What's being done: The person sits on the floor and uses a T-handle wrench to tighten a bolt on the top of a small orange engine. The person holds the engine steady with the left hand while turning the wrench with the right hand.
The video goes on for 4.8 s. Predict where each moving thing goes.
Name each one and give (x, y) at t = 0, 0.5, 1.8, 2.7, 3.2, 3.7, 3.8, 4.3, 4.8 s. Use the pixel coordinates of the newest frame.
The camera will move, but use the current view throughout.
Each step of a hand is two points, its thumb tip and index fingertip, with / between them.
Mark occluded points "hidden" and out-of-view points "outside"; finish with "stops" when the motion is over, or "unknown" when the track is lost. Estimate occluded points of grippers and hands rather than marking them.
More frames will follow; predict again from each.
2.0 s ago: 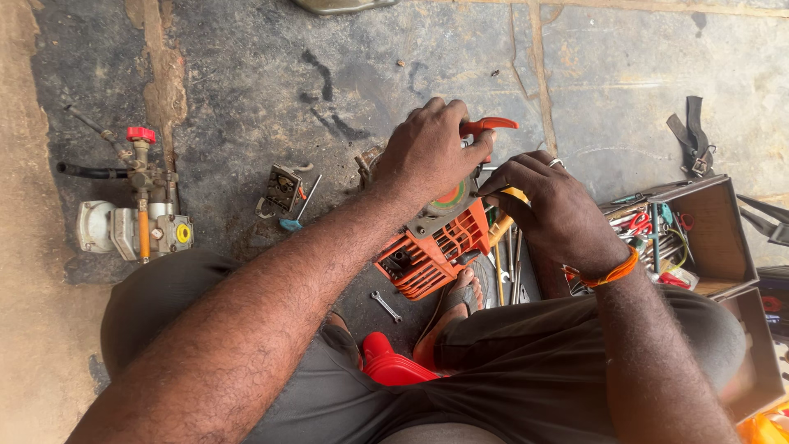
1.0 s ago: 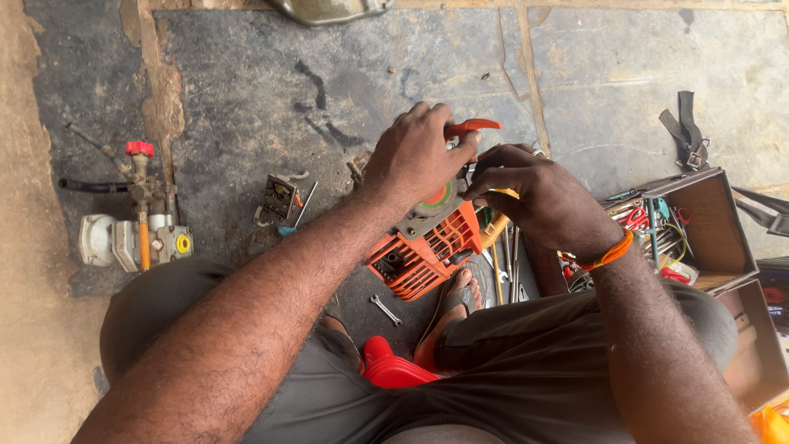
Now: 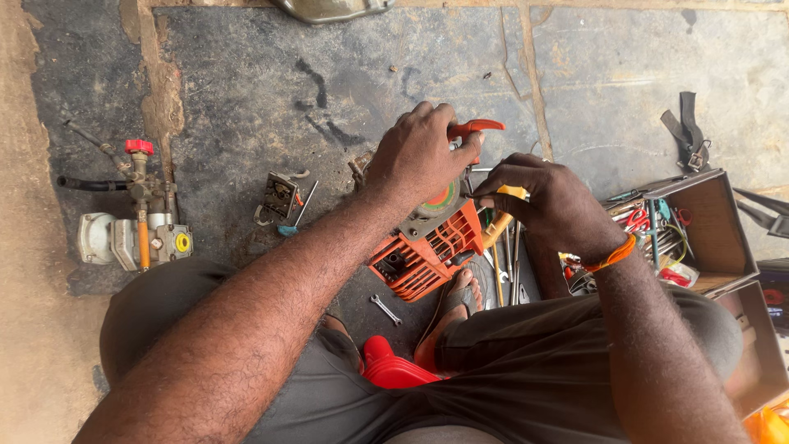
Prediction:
right hand: (486, 206)/(480, 195) (485, 203)/(483, 193) (445, 227)/(470, 189) (459, 210)/(468, 195) (484, 204)/(478, 193) stops

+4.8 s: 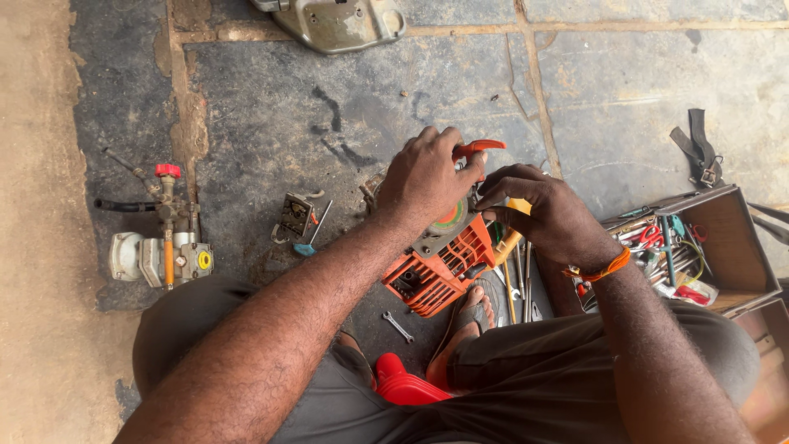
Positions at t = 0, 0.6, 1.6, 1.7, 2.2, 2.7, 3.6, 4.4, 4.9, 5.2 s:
thin dark metal hex key wrench: (477, 205) (476, 208) (469, 231) (469, 234) (482, 212) (479, 210) (477, 210) (472, 205) (471, 208) (475, 214)
left hand: (480, 157)/(453, 156) (480, 156)/(453, 157) (483, 157)/(454, 154) (483, 158)/(455, 157) (480, 159)/(453, 157) (480, 157)/(452, 156) (478, 161)/(452, 160) (473, 161)/(447, 160) (466, 166)/(442, 162) (465, 163)/(438, 163)
right hand: (492, 221)/(481, 207) (491, 222)/(484, 209) (469, 226)/(470, 217) (476, 224)/(475, 219) (498, 220)/(491, 214) (490, 219)/(489, 210) (489, 223)/(480, 216) (484, 216)/(473, 208) (481, 220)/(475, 203) (482, 236)/(488, 212)

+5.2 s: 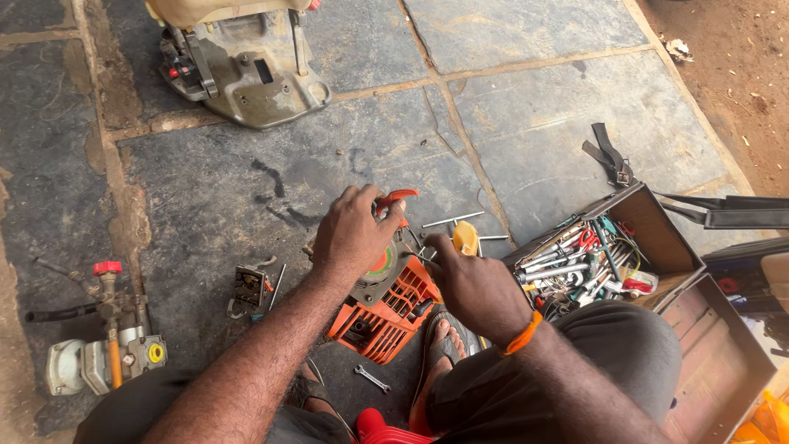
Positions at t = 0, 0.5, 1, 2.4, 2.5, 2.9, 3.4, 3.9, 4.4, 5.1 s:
thin dark metal hex key wrench: (418, 252) (418, 251) (419, 260) (421, 245) (420, 244) (417, 243) (413, 235) (411, 275) (423, 247) (420, 248)
right hand: (428, 271)/(430, 247) (399, 280)/(400, 293) (427, 252)/(419, 263) (438, 252)/(428, 242) (436, 252)/(426, 240) (430, 250)/(421, 239) (414, 275)/(418, 243) (414, 266)/(414, 255) (439, 248)/(429, 242) (435, 253)/(429, 247)

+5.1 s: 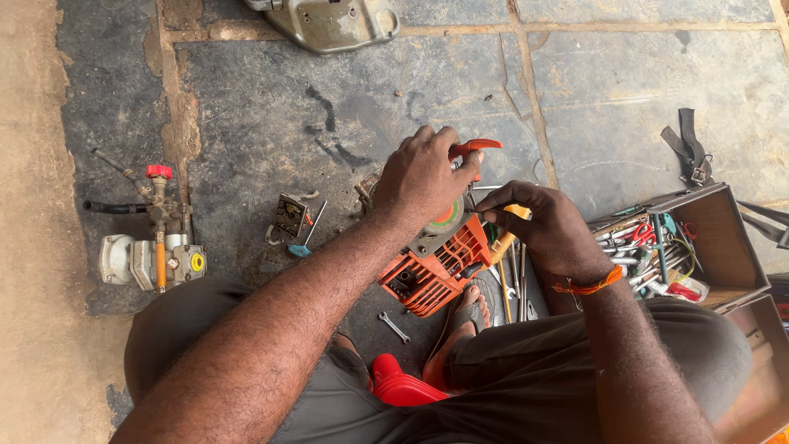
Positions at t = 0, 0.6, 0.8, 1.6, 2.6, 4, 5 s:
right hand: (489, 217)/(484, 210) (486, 216)/(478, 206) (485, 216)/(475, 207) (469, 214)/(478, 205) (495, 220)/(483, 213) (486, 218)/(479, 210) (489, 216)/(491, 193)

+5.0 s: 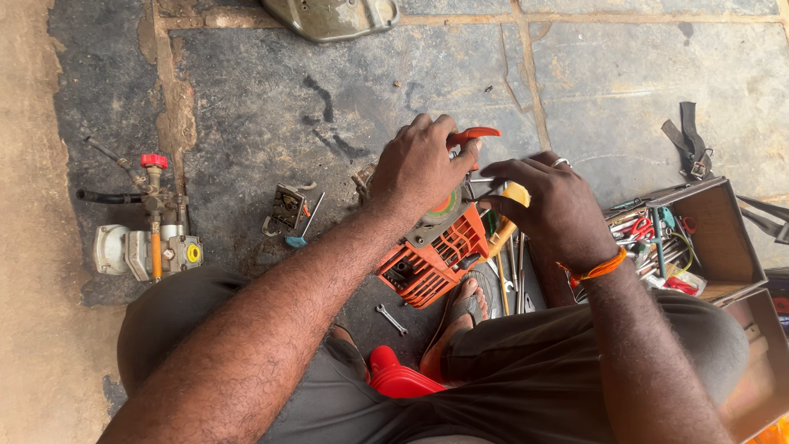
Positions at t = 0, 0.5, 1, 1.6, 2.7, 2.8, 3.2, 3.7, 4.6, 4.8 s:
right hand: (488, 208)/(490, 185) (453, 228)/(470, 206) (489, 212)/(495, 188) (487, 211)/(482, 202) (489, 206)/(478, 192) (491, 208)/(478, 195) (490, 215)/(500, 188) (448, 230)/(464, 215) (490, 209)/(485, 202) (482, 207)/(479, 201)

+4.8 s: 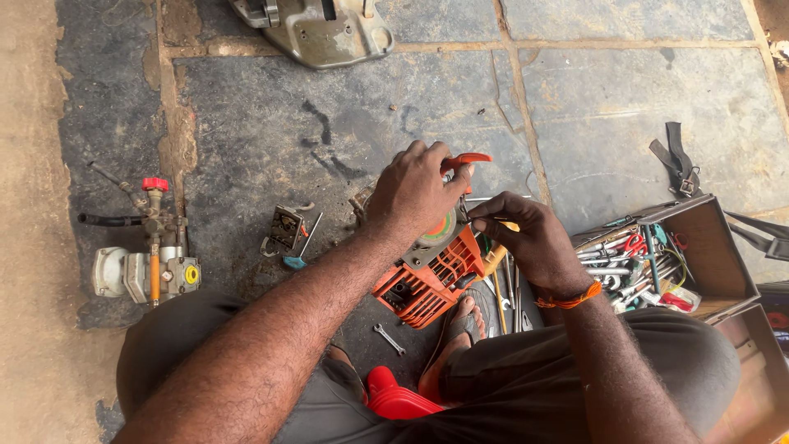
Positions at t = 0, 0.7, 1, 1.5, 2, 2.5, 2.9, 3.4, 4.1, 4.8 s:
right hand: (476, 226)/(473, 221) (480, 235)/(475, 225) (477, 234)/(470, 223) (477, 229)/(477, 208) (439, 253)/(454, 225) (450, 242)/(454, 231) (466, 243)/(475, 216) (491, 224)/(482, 222) stops

